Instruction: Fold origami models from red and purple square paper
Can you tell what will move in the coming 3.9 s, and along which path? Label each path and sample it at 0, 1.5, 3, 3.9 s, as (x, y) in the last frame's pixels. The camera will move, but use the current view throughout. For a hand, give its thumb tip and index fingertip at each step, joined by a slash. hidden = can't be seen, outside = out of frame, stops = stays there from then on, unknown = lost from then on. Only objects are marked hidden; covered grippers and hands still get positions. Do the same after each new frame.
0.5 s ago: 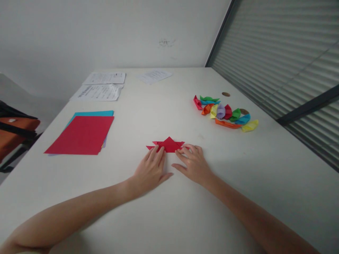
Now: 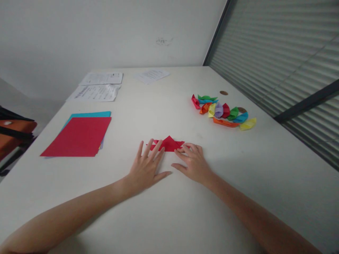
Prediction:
folded red origami paper: (169, 145) (169, 145) (156, 147) (157, 147)
left hand: (169, 173)/(165, 149) (166, 170)/(162, 152) (168, 178)/(172, 158) (169, 177)/(172, 158)
right hand: (172, 165)/(174, 152) (180, 165)/(180, 153) (174, 153)/(178, 155) (170, 169)/(171, 158)

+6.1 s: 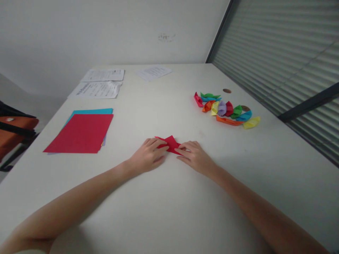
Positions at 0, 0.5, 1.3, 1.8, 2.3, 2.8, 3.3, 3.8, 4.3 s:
folded red origami paper: (171, 145) (172, 145) (169, 145) (169, 147) (170, 146) (171, 150) (171, 152) (170, 141) (163, 136)
left hand: (164, 156)/(170, 149) (162, 152)/(165, 146) (160, 147)/(162, 148) (161, 147)/(161, 149) (162, 146)/(160, 146) (164, 150)/(162, 150) (165, 156)/(163, 152) (163, 142)/(156, 144) (158, 134)/(158, 132)
right hand: (177, 158)/(174, 152) (184, 151)/(180, 151) (181, 148)/(179, 148) (180, 147)/(180, 150) (180, 145)/(182, 147) (180, 149)/(182, 149) (180, 151)/(182, 151) (178, 140)/(179, 141) (170, 139)/(171, 141)

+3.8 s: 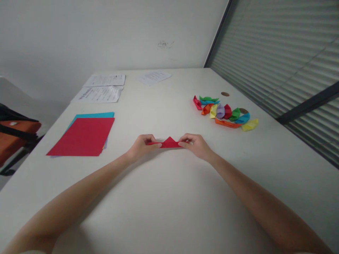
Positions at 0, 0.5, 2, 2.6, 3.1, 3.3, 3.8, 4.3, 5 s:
folded red origami paper: (169, 143) (163, 138) (163, 141) (162, 143) (164, 146) (164, 145) stops
left hand: (163, 144)/(156, 147) (158, 137)/(158, 135) (156, 134)/(156, 133) (160, 136)/(156, 140) (160, 136)/(155, 140) (159, 134)/(152, 140) (158, 134)/(156, 134) (162, 140)/(161, 142) (156, 132)/(152, 134)
right hand: (177, 143)/(179, 144) (170, 142)/(170, 144) (169, 145)/(169, 148) (169, 148)/(170, 152) (167, 149)/(170, 153) (168, 148)/(171, 154) (167, 148)/(169, 152) (166, 148)/(167, 151) (168, 147)/(169, 153)

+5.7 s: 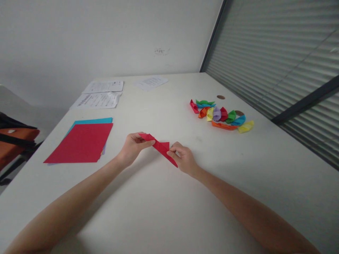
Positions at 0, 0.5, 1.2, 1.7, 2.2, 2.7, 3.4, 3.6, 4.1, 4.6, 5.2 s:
left hand: (157, 143)/(153, 142) (159, 143)/(158, 144) (158, 142)/(157, 144) (160, 144)/(159, 146) (160, 147)/(161, 144) (156, 141)/(152, 148) (165, 154)/(166, 145) (165, 152)/(164, 151) (162, 150)/(160, 151) (165, 152)/(164, 153) (162, 149)/(159, 152)
right hand: (167, 151)/(170, 156) (166, 151)/(168, 157) (166, 151)/(166, 155) (164, 151)/(168, 157) (166, 151)/(170, 158) (164, 153)/(163, 153) (166, 149)/(171, 156) (165, 150)/(170, 158) (163, 154)/(163, 152) (163, 152)/(168, 158) (164, 152)/(168, 155)

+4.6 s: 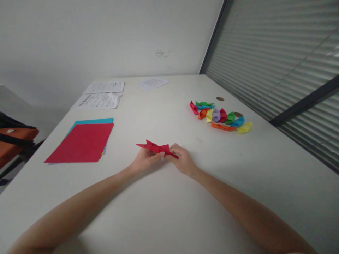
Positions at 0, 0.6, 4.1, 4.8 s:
folded red origami paper: (163, 149) (158, 147) (148, 142) (152, 138)
left hand: (166, 153)/(164, 155) (163, 151)/(160, 153) (157, 145)/(154, 147) (146, 134)/(148, 135)

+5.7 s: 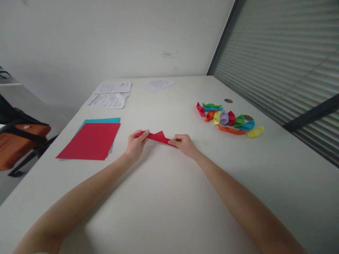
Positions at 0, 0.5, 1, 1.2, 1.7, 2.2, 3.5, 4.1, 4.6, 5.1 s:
folded red origami paper: (160, 137) (159, 138) (158, 136) (159, 134) (159, 141) (159, 138) (164, 147) (162, 149) (160, 153) (162, 154)
left hand: (149, 131)/(144, 136) (149, 130)/(143, 137) (145, 127)/(140, 132) (150, 131)/(150, 130) (158, 139)/(155, 141) (161, 143)/(158, 147) (169, 161)/(170, 158) (170, 165)/(174, 156) (168, 160)/(172, 157) (171, 167)/(172, 161)
right hand: (167, 141)/(171, 145) (168, 142)/(171, 146) (167, 141)/(172, 146) (167, 141)/(172, 146) (163, 144)/(164, 145) (162, 143)/(165, 146) (176, 157)/(172, 158) (177, 151)/(176, 154) (178, 159)/(171, 157) (178, 161)/(175, 161)

